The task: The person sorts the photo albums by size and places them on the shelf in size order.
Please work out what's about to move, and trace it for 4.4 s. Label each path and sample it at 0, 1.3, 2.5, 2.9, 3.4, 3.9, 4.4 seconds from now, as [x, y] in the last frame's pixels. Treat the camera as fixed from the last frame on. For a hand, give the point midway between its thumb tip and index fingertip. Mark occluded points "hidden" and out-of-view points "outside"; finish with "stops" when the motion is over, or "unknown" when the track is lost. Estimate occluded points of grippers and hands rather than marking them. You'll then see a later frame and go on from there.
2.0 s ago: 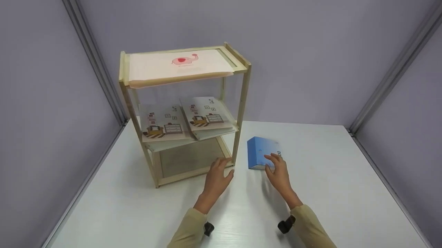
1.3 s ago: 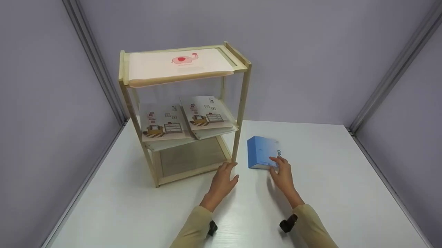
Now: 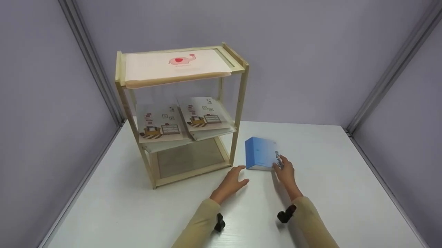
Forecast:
small blue Polaroid photo album: [262, 154] [261, 156] [260, 159] [259, 160] [258, 161] stops
right hand: [277, 158] [280, 164] [277, 165] [277, 166] [277, 167] stops

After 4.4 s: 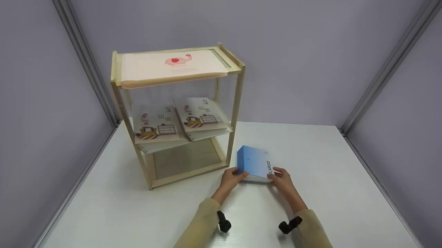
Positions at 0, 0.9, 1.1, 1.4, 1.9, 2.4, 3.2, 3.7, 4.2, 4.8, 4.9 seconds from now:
small blue Polaroid photo album: [254, 163] [254, 161] [254, 161] [253, 161] [253, 162] [253, 163] [252, 164] [247, 167] [243, 168] [237, 171] [236, 171]
left hand: [243, 169] [242, 169] [242, 168] [241, 169] [240, 172] [242, 173] [240, 176] [236, 178] [231, 181] [225, 183] [224, 183]
right hand: [271, 170] [270, 169] [270, 168] [270, 168] [269, 170] [270, 171] [269, 172] [264, 174] [261, 175] [256, 177] [256, 178]

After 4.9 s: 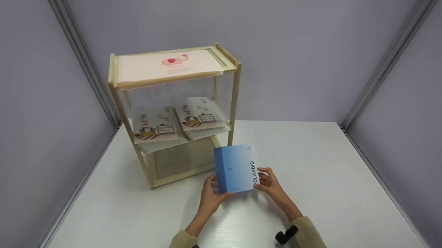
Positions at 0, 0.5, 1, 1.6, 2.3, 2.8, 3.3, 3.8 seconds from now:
small blue Polaroid photo album: [235, 169] [232, 170] [227, 173] [223, 175] [217, 176] [213, 178] stops
left hand: [224, 181] [222, 183] [216, 185] [213, 187] [206, 190] [203, 192] stops
right hand: [256, 175] [252, 176] [247, 179] [244, 180] [237, 180] [233, 181] [231, 181] [229, 184]

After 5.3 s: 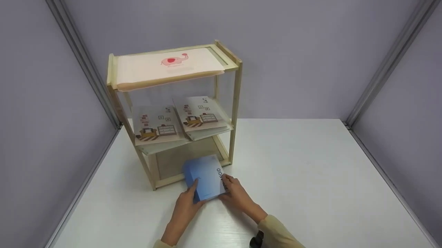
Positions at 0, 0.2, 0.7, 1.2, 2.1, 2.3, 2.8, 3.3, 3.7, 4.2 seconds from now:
small blue Polaroid photo album: [204, 178] [202, 178] [198, 177] [194, 176] [188, 174] [186, 173] [183, 171] [179, 171] [177, 170] [175, 169]
left hand: [202, 188] [200, 188] [195, 186] [190, 185] [184, 184] [183, 184] [179, 183] [176, 182] [174, 182] [172, 181]
right hand: [222, 183] [220, 184] [215, 183] [212, 181] [206, 179] [205, 178] [202, 175] [199, 175] [197, 175] [196, 174]

